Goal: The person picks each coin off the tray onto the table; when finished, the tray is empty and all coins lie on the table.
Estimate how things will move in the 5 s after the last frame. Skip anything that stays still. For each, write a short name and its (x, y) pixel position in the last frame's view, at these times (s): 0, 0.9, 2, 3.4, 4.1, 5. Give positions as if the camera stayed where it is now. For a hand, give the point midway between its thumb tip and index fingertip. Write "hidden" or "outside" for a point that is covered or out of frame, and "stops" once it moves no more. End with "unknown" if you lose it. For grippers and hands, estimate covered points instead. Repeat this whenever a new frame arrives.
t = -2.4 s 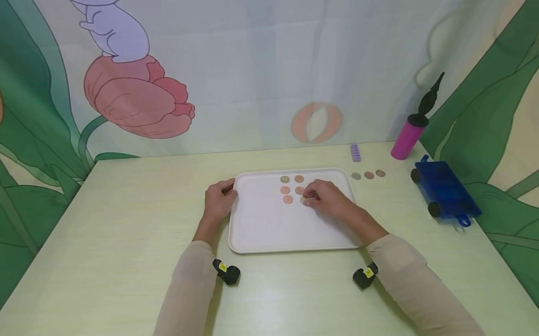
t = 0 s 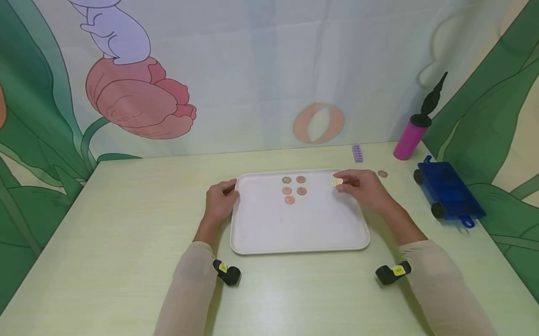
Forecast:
gold coin: (337, 182) (369, 189) (362, 189) hidden (362, 189) (362, 189)
right hand: (331, 181) (360, 187) (354, 186) (316, 181) (301, 186) (298, 188)

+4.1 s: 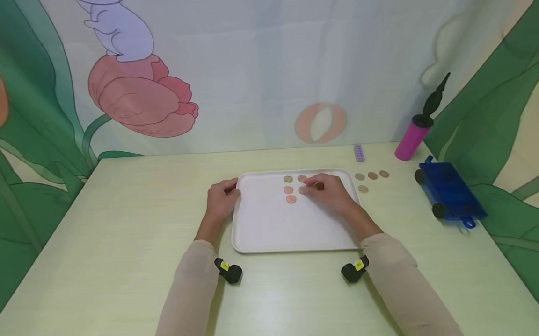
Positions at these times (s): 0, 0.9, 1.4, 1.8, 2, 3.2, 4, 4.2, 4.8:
copper coin: (302, 190) (302, 190) (303, 190) (304, 192) (304, 193) (316, 185) (339, 180) (350, 180) (377, 185)
right hand: (302, 186) (299, 188) (300, 190) (301, 192) (301, 193) (311, 183) (332, 180) (342, 178) (364, 178)

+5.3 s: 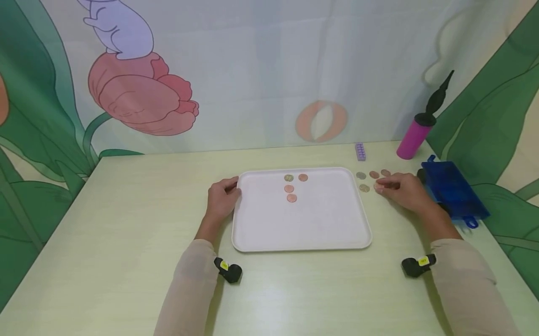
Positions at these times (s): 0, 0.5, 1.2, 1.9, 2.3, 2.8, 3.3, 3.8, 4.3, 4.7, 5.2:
copper coin: (303, 177) (303, 177) (303, 177) (303, 177) (302, 177) (304, 179) (306, 182) (312, 181) (335, 177) (370, 175) (392, 184)
right hand: (367, 183) (368, 183) (344, 174) (302, 174) (299, 175) (301, 178) (301, 182) (307, 182) (328, 176) (359, 172) (381, 178)

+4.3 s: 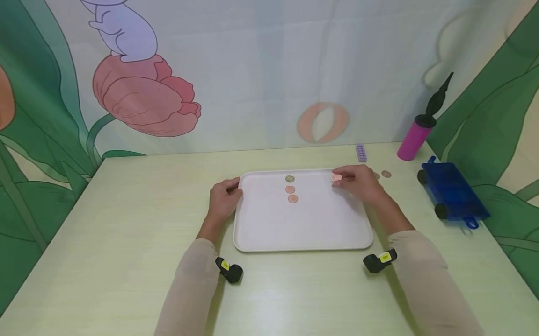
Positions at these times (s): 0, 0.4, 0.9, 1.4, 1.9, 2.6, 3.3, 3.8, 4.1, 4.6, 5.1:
copper coin: (336, 177) (370, 176) (393, 185) stops
right hand: (329, 177) (359, 173) (382, 179) (381, 183) (380, 183) (367, 178) (312, 192) (292, 194) (291, 194) stops

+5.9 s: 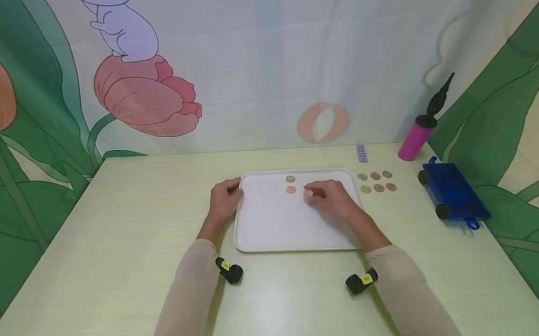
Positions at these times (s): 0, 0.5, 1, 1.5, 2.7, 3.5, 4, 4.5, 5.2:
copper coin: (308, 194) (324, 190) (355, 187) (376, 198) (369, 201) stops
right hand: (304, 192) (320, 189) (347, 186) (367, 193) (361, 198) (321, 188) (291, 186) (288, 186) (289, 191)

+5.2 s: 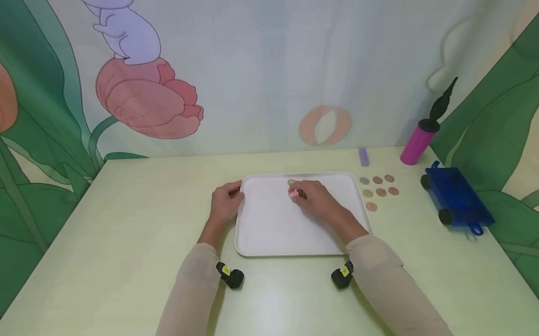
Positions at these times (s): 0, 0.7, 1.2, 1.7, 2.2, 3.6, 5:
copper coin: (293, 193) (304, 194) (328, 191) (357, 190) (388, 198) (385, 205) (386, 206)
right hand: (290, 194) (300, 193) (322, 190) (349, 187) (376, 193) (377, 200) (310, 187)

